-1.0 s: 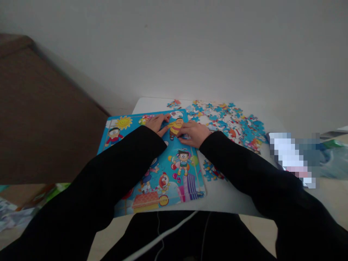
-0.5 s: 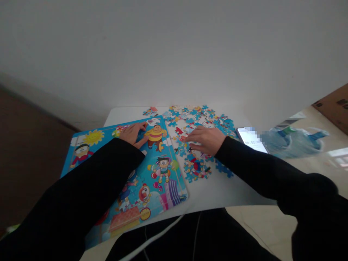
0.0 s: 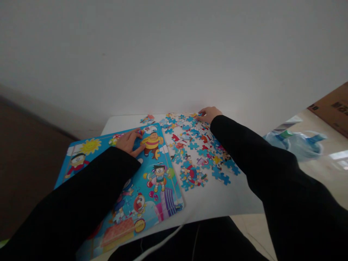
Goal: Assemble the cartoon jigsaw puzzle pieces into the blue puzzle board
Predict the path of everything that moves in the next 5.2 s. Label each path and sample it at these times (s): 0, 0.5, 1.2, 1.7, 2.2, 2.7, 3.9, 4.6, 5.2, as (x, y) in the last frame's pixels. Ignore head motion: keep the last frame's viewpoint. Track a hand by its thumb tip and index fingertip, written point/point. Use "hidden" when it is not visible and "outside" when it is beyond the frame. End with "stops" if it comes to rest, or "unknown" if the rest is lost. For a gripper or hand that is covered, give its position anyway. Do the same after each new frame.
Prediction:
yellow and orange jigsaw piece: (199, 115) (196, 118) (156, 138) (158, 141) stops
left hand: (144, 144)/(141, 139) (145, 144)/(143, 139) (145, 144)/(149, 139) (150, 152)/(156, 143) (151, 153)/(156, 143) (152, 152)/(155, 140) (152, 151)/(156, 139) (152, 152)/(156, 140) (152, 152)/(157, 142)
right hand: (197, 118)/(199, 114) (194, 122)/(196, 118) (155, 142)/(156, 137) (163, 141)/(160, 138) (159, 145)/(160, 138) (158, 146)/(158, 140) (162, 152)/(157, 138) (163, 149)/(158, 143) (162, 148)/(158, 145)

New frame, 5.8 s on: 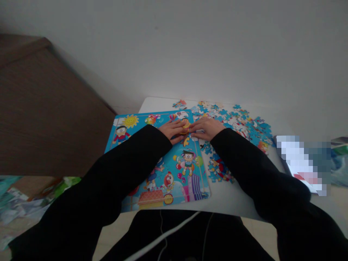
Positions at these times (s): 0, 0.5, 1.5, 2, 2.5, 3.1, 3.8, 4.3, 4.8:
yellow and brown jigsaw piece: (183, 131) (183, 130) (182, 130) (184, 130) (183, 131) (183, 131) (182, 130) (177, 126) (177, 126)
left hand: (182, 137)/(187, 130) (186, 146)/(185, 142) (182, 134)/(180, 126) (184, 133)/(183, 128) (179, 130)/(183, 128) (180, 130)/(183, 128) (177, 129)/(181, 128) (179, 131)/(178, 120) (181, 132)/(178, 122)
right hand: (191, 135)/(188, 132) (191, 135)/(190, 134) (192, 135)/(190, 134) (192, 134)/(190, 134) (191, 135)/(189, 134) (191, 135)/(190, 134) (189, 133)/(189, 131) (186, 133)/(185, 125) (186, 133)/(184, 126)

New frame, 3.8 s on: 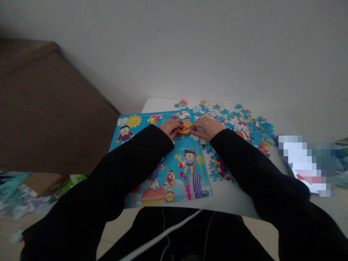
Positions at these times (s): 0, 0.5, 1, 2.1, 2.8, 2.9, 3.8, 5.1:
left hand: (179, 128)/(183, 127) (181, 131)/(180, 120) (182, 131)/(180, 122) (184, 138)/(181, 134) (183, 133)/(182, 130) (183, 133)/(183, 131) (184, 137)/(185, 135) (177, 137)/(182, 131)
right hand: (191, 132)/(191, 131) (188, 132)/(186, 125) (187, 132)/(186, 126) (189, 130)/(186, 122) stops

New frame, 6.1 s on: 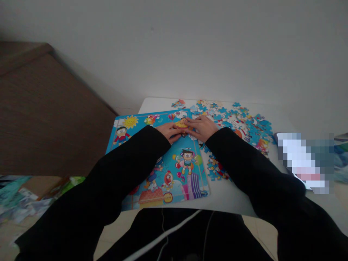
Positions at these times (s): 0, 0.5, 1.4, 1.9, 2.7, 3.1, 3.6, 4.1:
left hand: (180, 135)/(184, 130) (181, 136)/(185, 132) (180, 133)/(182, 129) (180, 132)/(180, 125) (180, 132)/(180, 120) stops
right hand: (185, 131)/(183, 122) (184, 132)/(183, 123) (189, 124)/(187, 116) (255, 111)/(252, 109) (238, 111)/(232, 110) (204, 116)/(201, 112) (203, 116)/(202, 107) (208, 117)/(206, 111)

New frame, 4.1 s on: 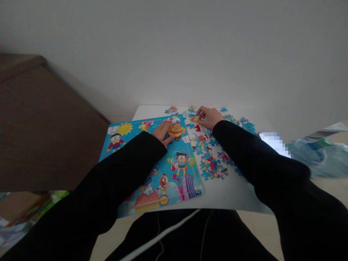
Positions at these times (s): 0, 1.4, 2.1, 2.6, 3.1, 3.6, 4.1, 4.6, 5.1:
yellow striped jigsaw piece: (196, 119) (177, 135) stops
left hand: (174, 135)/(174, 124) (173, 135)/(171, 131) (175, 136)/(176, 133) (174, 135)/(177, 133) (172, 135)/(176, 132) (173, 137)/(175, 126) (172, 137)/(175, 131) stops
right hand: (200, 121)/(197, 116) (181, 137)/(180, 137) (182, 137)/(179, 137) (181, 137)/(179, 137) (181, 137)/(179, 137) (181, 137)/(179, 137) (241, 112)/(238, 112) (245, 152)/(242, 137) (219, 139)/(212, 133)

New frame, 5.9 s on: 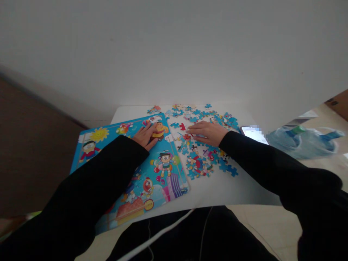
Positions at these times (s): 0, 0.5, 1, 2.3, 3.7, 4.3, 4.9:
blue patterned jigsaw piece: hidden hidden hidden (234, 123) (234, 123) (232, 119) (228, 116)
right hand: (194, 137)/(187, 133) (201, 145)/(196, 147) (199, 153)/(193, 147) (220, 166)/(213, 149) (238, 141)/(235, 135) (231, 122)/(228, 113) (226, 119)/(225, 115)

